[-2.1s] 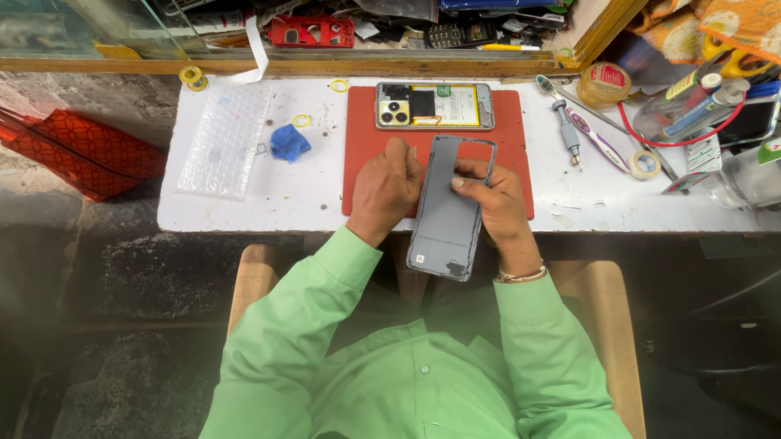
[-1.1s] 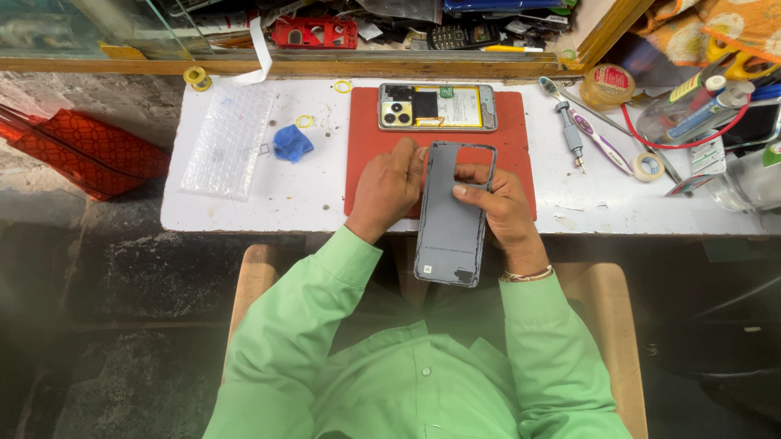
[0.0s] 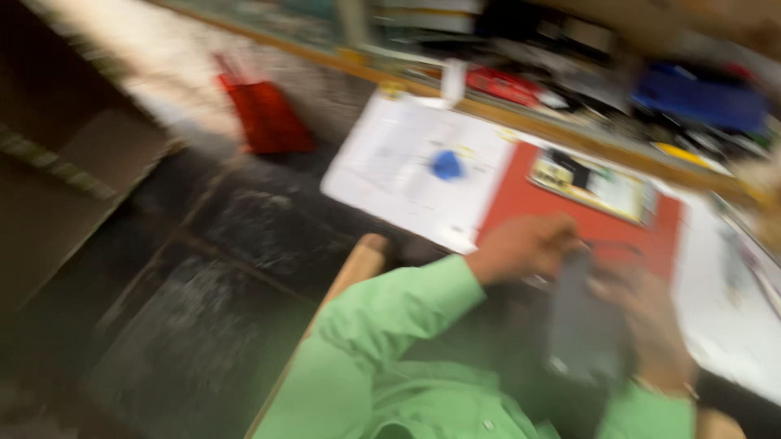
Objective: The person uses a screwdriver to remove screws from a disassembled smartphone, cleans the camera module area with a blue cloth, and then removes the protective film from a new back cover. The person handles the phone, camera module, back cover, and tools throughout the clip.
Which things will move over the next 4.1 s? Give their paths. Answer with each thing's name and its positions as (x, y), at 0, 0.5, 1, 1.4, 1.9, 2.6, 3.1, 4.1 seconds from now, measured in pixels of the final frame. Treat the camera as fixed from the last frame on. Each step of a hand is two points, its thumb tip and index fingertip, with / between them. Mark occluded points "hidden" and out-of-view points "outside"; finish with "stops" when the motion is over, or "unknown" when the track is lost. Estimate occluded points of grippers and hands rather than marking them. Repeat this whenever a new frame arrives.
grey phone back cover: (589, 313) (624, 236) (691, 283) (675, 285) (693, 280) (661, 275) (676, 271) (678, 274)
left hand: (584, 254)/(575, 236) (598, 202)/(584, 223) (588, 248)/(576, 229) (575, 247)/(559, 245) (576, 223)/(563, 224) (572, 218)/(552, 232) (575, 226)/(569, 231) (575, 231)/(575, 227)
right hand: (593, 286)/(592, 267) (582, 229)/(573, 217) (611, 270)/(611, 248) (606, 256)/(607, 253) (618, 251)/(609, 250) (582, 254)/(584, 246) (606, 244)/(588, 245) (605, 244)/(604, 243)

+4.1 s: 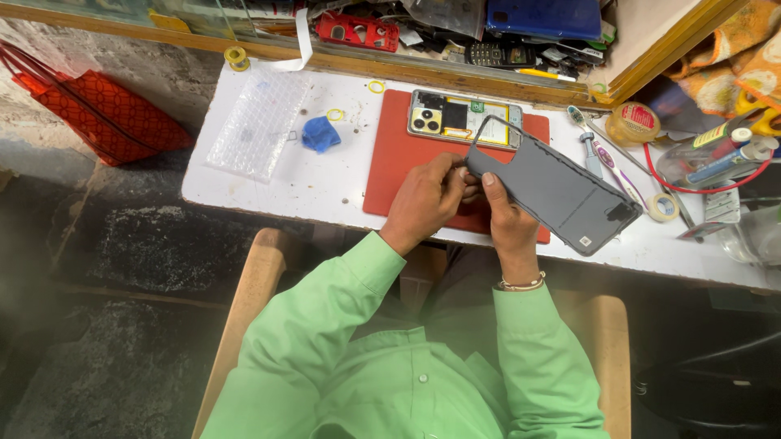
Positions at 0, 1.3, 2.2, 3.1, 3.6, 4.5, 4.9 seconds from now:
grey phone back cover: (552, 187) (546, 180) (559, 170) (534, 171) (535, 158) (528, 176) (541, 173)
left hand: (460, 170)/(460, 166) (464, 178)/(451, 181) (462, 170)/(459, 166) (451, 153)/(446, 160) (452, 159)/(443, 171) (442, 150)/(436, 174) (448, 155)/(452, 164)
right hand: (490, 175)/(490, 174) (482, 177)/(488, 171) (494, 174)/(485, 169) (478, 193)/(473, 191) (487, 188)/(485, 175) (458, 197)/(461, 194) (465, 185)/(461, 186)

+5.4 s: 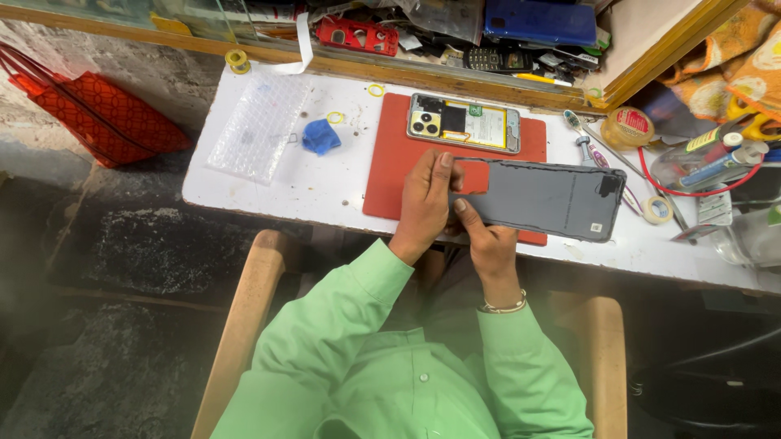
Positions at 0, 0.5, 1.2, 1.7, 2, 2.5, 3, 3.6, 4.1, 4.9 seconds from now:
grey phone back cover: (537, 198) (534, 194) (535, 192) (536, 173) (543, 170) (519, 194) (510, 204) (538, 195) (557, 187) (526, 202)
left hand: (448, 154)/(453, 176) (450, 160)/(450, 171) (454, 155)/(449, 161) (448, 156)/(451, 166) (449, 160)/(458, 165) (447, 162)/(452, 165) (456, 171)/(446, 179) (459, 174)/(454, 176) (466, 173)/(463, 169) (455, 183)/(445, 182)
right hand: (460, 203)/(455, 207) (460, 201)/(456, 204) (461, 198)/(454, 201) (470, 198)/(461, 201) (477, 191)/(474, 174) (466, 196)/(462, 179) (465, 194)/(466, 173) (474, 194)/(482, 166) (478, 195)/(478, 176) (465, 202)/(464, 181)

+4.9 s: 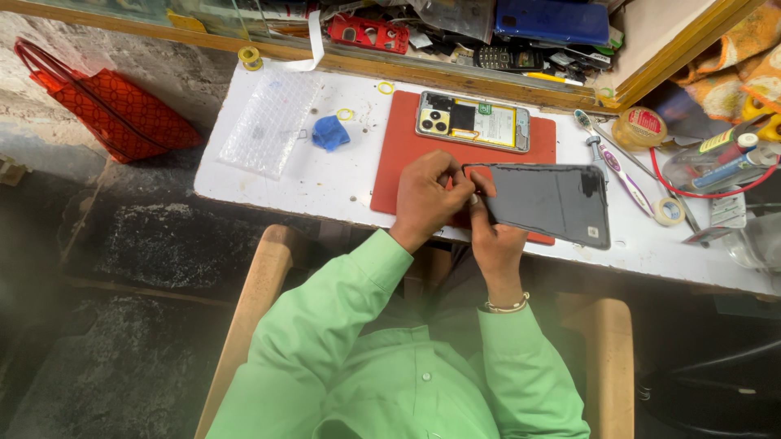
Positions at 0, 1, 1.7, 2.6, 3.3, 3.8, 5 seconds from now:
grey phone back cover: (535, 200) (562, 186) (575, 186) (467, 208) (449, 224) stops
left hand: (464, 181)/(454, 179) (467, 197)/(461, 193) (485, 181)/(476, 172) (471, 150)/(472, 144) (467, 162)/(464, 170) stops
right hand: (473, 199)/(473, 178) (487, 184)/(490, 177) (511, 188)/(499, 182) (504, 155)/(499, 153) (488, 171)/(484, 178) (495, 178)/(487, 178) (490, 178)/(494, 183)

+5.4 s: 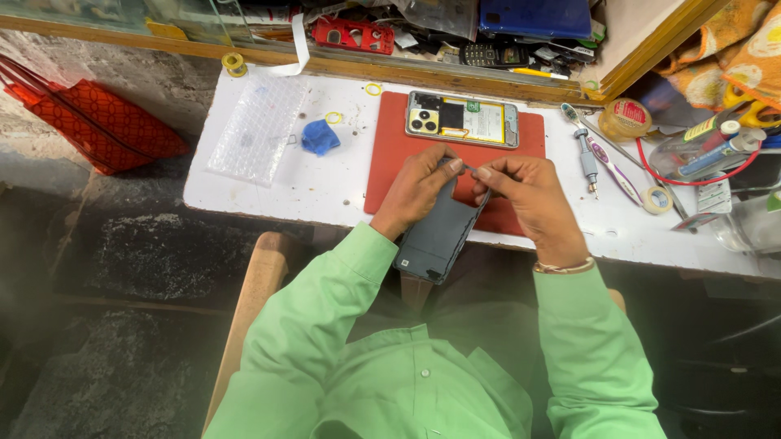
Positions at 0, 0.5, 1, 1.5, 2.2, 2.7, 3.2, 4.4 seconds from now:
grey phone back cover: (443, 223) (446, 224) (442, 219) (445, 218) (456, 216) (456, 219) (456, 220) (468, 212)
left hand: (459, 160)/(458, 170) (458, 159)/(456, 169) (454, 158)/(454, 167) (451, 155)/(450, 165) (448, 150)/(449, 162) (454, 154)/(452, 163) (452, 154)/(451, 166) (445, 142)/(452, 156)
right hand: (486, 174)/(482, 177) (475, 168)/(484, 177) (486, 176)/(470, 173) (487, 167)/(480, 162) (504, 151)/(481, 157) (488, 157)/(481, 176) (509, 153)/(479, 163) (481, 186)/(466, 177)

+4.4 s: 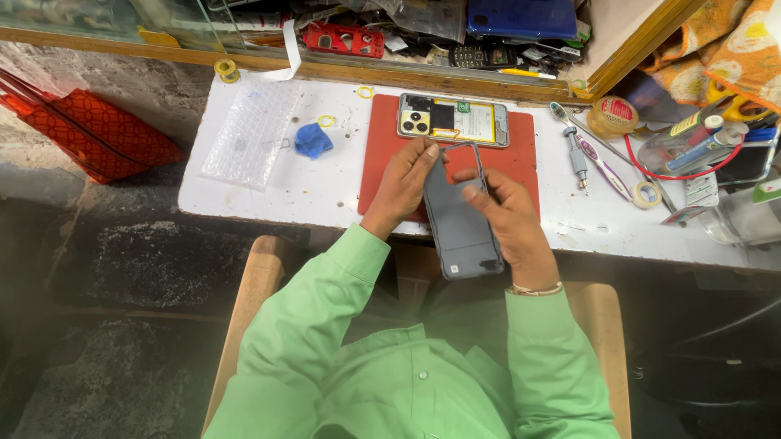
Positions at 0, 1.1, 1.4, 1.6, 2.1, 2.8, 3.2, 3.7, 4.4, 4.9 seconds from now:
grey phone back cover: (461, 212) (493, 186) (484, 166) (491, 163) (468, 219) (485, 228) (467, 225) (475, 206) (488, 209) (514, 217)
left hand: (437, 144)/(444, 157) (445, 183)/(453, 174) (437, 153)/(442, 172) (443, 155)/(443, 172) (440, 148)/(439, 163) (453, 168)/(446, 167) (434, 156)/(425, 156) (425, 155)/(429, 156) (395, 147)/(404, 149) (336, 207)/(333, 213)
right hand: (472, 186)/(459, 177) (522, 185)/(527, 165) (492, 171)/(501, 154) (466, 174)/(464, 162) (467, 227)/(458, 215) (479, 221)/(475, 197) (469, 219)/(474, 189) (476, 198)/(473, 184) (491, 200)/(485, 185) (520, 210)/(514, 187)

